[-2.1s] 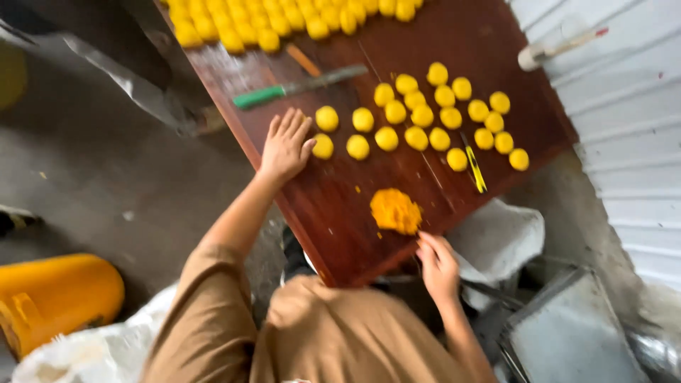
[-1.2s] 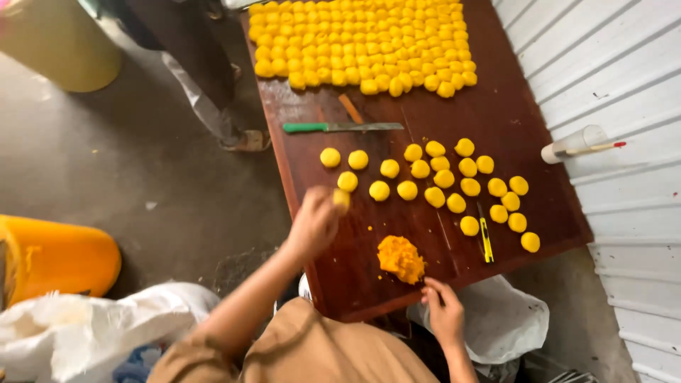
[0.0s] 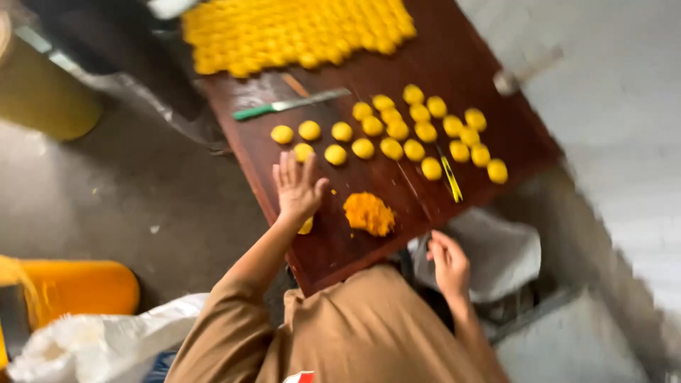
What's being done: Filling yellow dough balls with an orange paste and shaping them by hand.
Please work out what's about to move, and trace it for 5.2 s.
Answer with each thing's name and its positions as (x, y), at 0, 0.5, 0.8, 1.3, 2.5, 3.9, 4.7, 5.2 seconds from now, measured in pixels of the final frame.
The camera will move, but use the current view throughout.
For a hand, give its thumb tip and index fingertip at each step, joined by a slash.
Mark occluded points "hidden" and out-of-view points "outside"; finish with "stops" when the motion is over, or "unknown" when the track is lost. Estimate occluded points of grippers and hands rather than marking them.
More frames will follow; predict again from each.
yellow dough ball: (305, 224) (305, 215) (316, 216) (359, 216) (348, 212) (357, 230) (331, 239) (325, 237)
left hand: (326, 181)/(313, 155) (302, 222)/(299, 199) (312, 219)/(306, 212) (352, 214)/(350, 202) (347, 205)/(342, 199) (356, 244)/(354, 220) (330, 245)/(331, 241) (314, 241)/(305, 220)
right hand: (434, 247)/(433, 235) (383, 227)/(394, 207) (387, 222)/(394, 212) (422, 214)/(409, 208) (393, 214)/(404, 197) (362, 238)/(363, 222) (333, 241)/(333, 239) (330, 237)/(332, 224)

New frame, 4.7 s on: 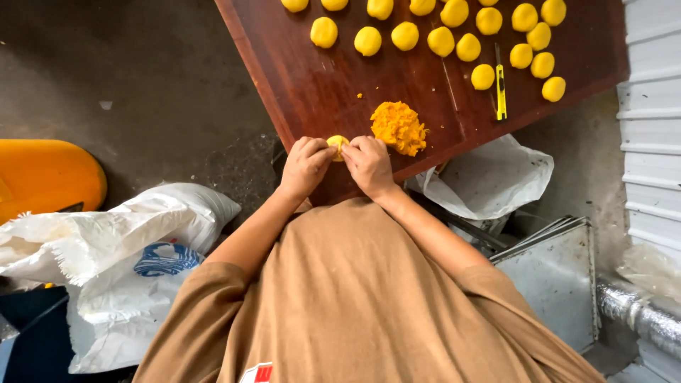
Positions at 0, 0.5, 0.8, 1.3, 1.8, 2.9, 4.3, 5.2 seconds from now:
yellow dough ball: (337, 147) (330, 145) (323, 141) outside outside stops
yellow dough ball: hidden hidden hidden outside outside (320, 138) (362, 119) (356, 129)
left hand: (336, 154)/(337, 149) (317, 147)/(310, 121) (287, 102)/(278, 81) (290, 99)/(285, 80) (286, 96)/(279, 78) (355, 88)/(338, 50) (349, 119)/(354, 99) (350, 157)/(349, 106)
right hand: (340, 150)/(340, 147) (336, 145)/(341, 129) (318, 150)/(311, 118) outside outside (423, 159)/(424, 141) (371, 128)/(368, 118) (361, 136)/(361, 113)

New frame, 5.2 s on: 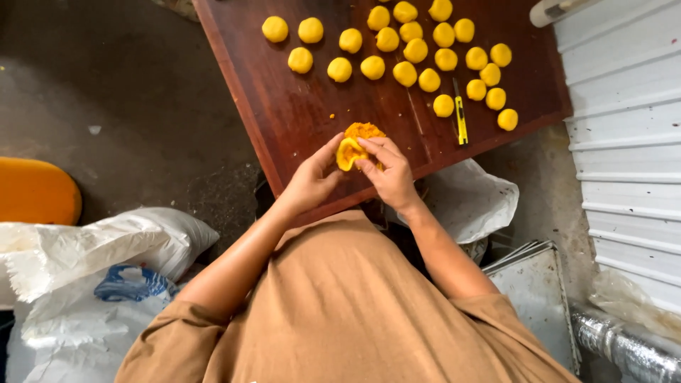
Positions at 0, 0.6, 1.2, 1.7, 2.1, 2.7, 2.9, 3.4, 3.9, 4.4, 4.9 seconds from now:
yellow dough ball: (350, 154) (330, 165) (325, 164) (325, 166) (315, 172) outside (414, 1) stops
yellow dough ball: hidden hidden hidden hidden hidden outside outside outside (360, 69) (316, 99) (312, 152)
yellow dough ball: hidden hidden hidden hidden hidden hidden outside outside (377, 110) (445, 127) (407, 108)
yellow dough ball: hidden hidden hidden hidden hidden hidden hidden hidden (362, 120) (432, 132) (392, 111)
left hand: (343, 179)/(344, 133) (322, 164)/(328, 158) (323, 177)/(318, 147) (323, 170)/(320, 162) (282, 133)/(277, 111) (274, 114)/(275, 98) (271, 116)/(271, 101) (271, 118)/(275, 105) (362, 100)/(359, 71) (306, 105)/(301, 95) (323, 165)/(321, 124)
right hand: (354, 161)/(356, 140) (337, 173)/(336, 146) (330, 177)/(334, 147) (326, 172)/(324, 165) (309, 175)/(318, 171) outside outside outside (389, 112)/(382, 78) (450, 125)/(453, 115) (403, 109)/(404, 96)

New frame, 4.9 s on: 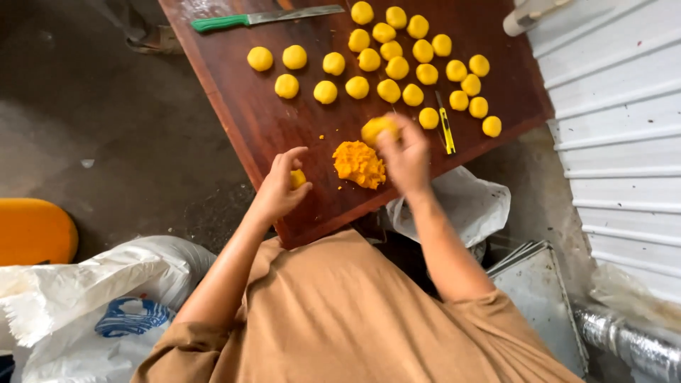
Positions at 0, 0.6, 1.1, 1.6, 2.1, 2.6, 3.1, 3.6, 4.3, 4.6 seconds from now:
yellow dough ball: (297, 179) (304, 176) (302, 175) (300, 174) (297, 176) (353, 174) (358, 178) (359, 182) (340, 186) (338, 191)
yellow dough ball: (387, 129) (423, 143) (419, 148) stops
yellow dough ball: (372, 132) (380, 115) stops
left hand: (310, 188)/(305, 149) (309, 190)/(309, 162) (336, 148)/(328, 115) (303, 121)/(306, 108) (294, 178)/(284, 165) (342, 165)/(341, 153) (363, 171)/(353, 156) (361, 177)/(356, 158) (343, 190)/(340, 164) (345, 190)/(343, 172)
right hand: (382, 130)/(383, 118) (418, 163)/(420, 152) (413, 180)/(415, 170) (366, 181)/(368, 156) (365, 172)/(371, 164) (388, 170)/(377, 168) (367, 198)/(363, 173) (380, 181)/(380, 161) (355, 183)/(356, 174) (345, 185)/(348, 176)

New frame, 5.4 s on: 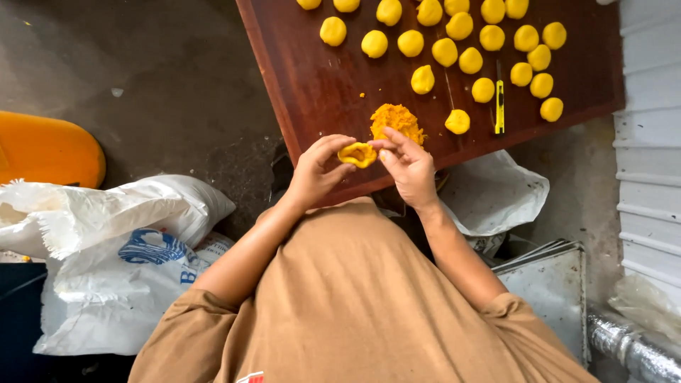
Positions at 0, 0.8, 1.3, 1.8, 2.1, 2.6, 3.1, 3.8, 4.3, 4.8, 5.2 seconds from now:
yellow dough ball: (358, 155) (353, 159) (337, 168) (332, 168) (334, 165) (335, 165) (337, 161) (335, 169) (336, 167) (481, 88) (578, 25)
left hand: (358, 169)/(355, 141) (352, 163)/(343, 150) (330, 168)/(341, 149) (335, 175)/(333, 158) (333, 172)/(333, 164) (330, 166)/(334, 160) (339, 171)/(338, 163) (304, 157)/(297, 140) (300, 140)/(297, 129) (323, 116)/(323, 97) (319, 119)/(319, 99)
right hand: (379, 154)/(383, 128) (357, 171)/(356, 151) (347, 174)/(347, 145) (346, 174)/(343, 162) (345, 171)/(341, 162) (346, 170)/(343, 157) (346, 170)/(343, 159) (325, 171)/(324, 137) (334, 170)/(332, 153) (477, 92)/(484, 72) (589, 35)/(593, 15)

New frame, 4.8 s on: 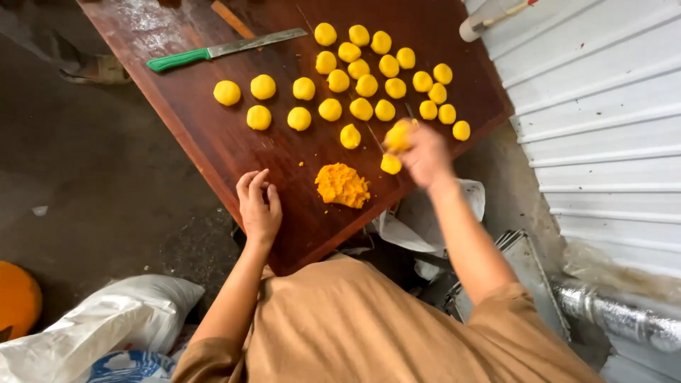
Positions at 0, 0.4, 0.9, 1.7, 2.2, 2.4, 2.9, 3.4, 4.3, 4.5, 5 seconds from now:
yellow dough ball: (400, 136) (460, 72) (439, 66) stops
yellow dough ball: (392, 163) (392, 163) (392, 163) (392, 163) (285, 214) (293, 207) (283, 209) (294, 211) (315, 213) (321, 214) (315, 225)
yellow utility knife: (423, 148) (423, 148) (423, 148) (426, 160) (429, 176) stops
left hand: (271, 186)/(266, 170) (268, 189)/(263, 173) (272, 187)/(269, 169) (276, 189)/(273, 173) (261, 213)/(262, 198) (310, 240)/(297, 207) (303, 246)/(291, 212) (292, 210)/(282, 200) (312, 213)/(306, 198) (322, 218)/(314, 201) (319, 239)/(309, 215)
right hand: (400, 136)/(401, 118) (473, 74)/(471, 57) (440, 112)/(453, 96) (404, 163)/(414, 159) (297, 208)/(294, 192) (354, 177)/(351, 171) (350, 201)/(349, 190) (335, 202)/(341, 195) (349, 210)/(343, 194) (327, 218)/(328, 198) (322, 233)/(318, 216)

